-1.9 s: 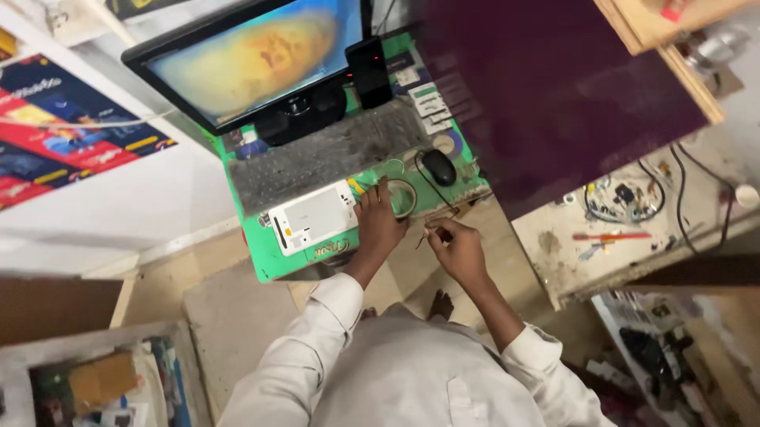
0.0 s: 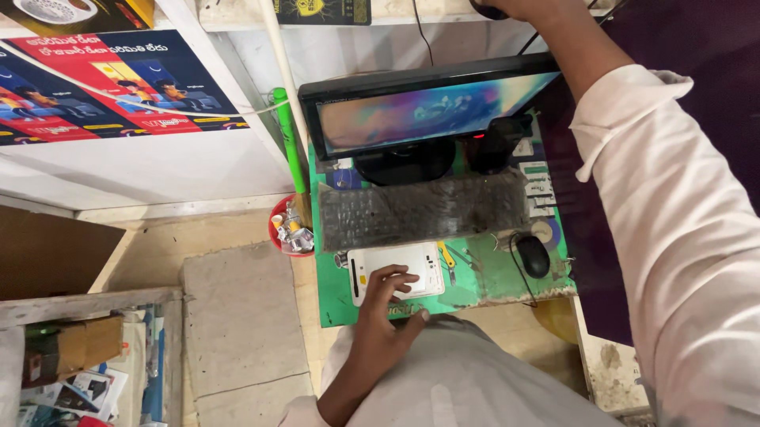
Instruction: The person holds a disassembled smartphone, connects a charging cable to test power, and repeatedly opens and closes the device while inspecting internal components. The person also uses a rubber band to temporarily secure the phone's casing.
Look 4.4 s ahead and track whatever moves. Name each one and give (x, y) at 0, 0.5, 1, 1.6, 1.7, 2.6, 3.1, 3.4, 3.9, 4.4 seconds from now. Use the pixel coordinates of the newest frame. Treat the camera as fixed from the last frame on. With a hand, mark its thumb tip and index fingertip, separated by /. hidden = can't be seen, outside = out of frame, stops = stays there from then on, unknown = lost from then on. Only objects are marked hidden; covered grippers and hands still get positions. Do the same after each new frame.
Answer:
yellow utility knife: (446, 257) (446, 257) (446, 257) (446, 257) (446, 257) (464, 280) (527, 369) (576, 394) (640, 413) (713, 393)
left hand: (421, 313)/(413, 279) (450, 325)/(445, 295) (500, 322)/(525, 354) (494, 363)/(497, 377) (477, 372)/(481, 381) (480, 377)/(481, 379) (509, 366)/(520, 361) (563, 393)/(567, 398) outside outside

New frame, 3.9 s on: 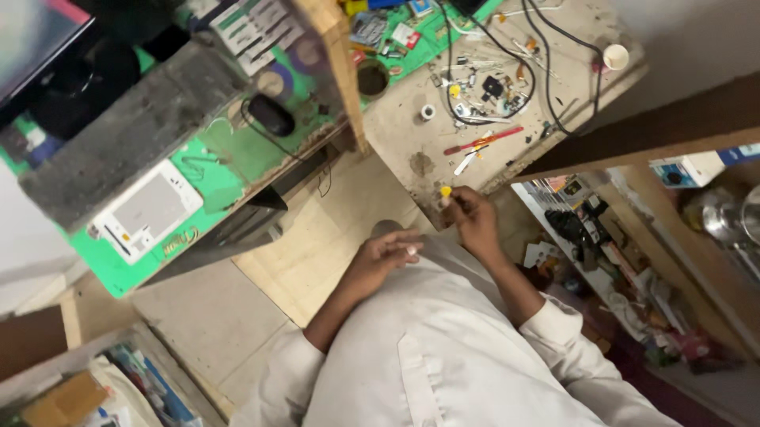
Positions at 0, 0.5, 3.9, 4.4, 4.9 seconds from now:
yellow utility knife: (446, 193) (515, 133) (522, 73) stops
left hand: (410, 252)/(416, 236) (441, 243)/(444, 228) (437, 213)/(430, 205) (445, 224)/(435, 214) (434, 347)/(430, 351)
right hand: (443, 202)/(441, 201) (517, 131)/(511, 121) outside outside outside

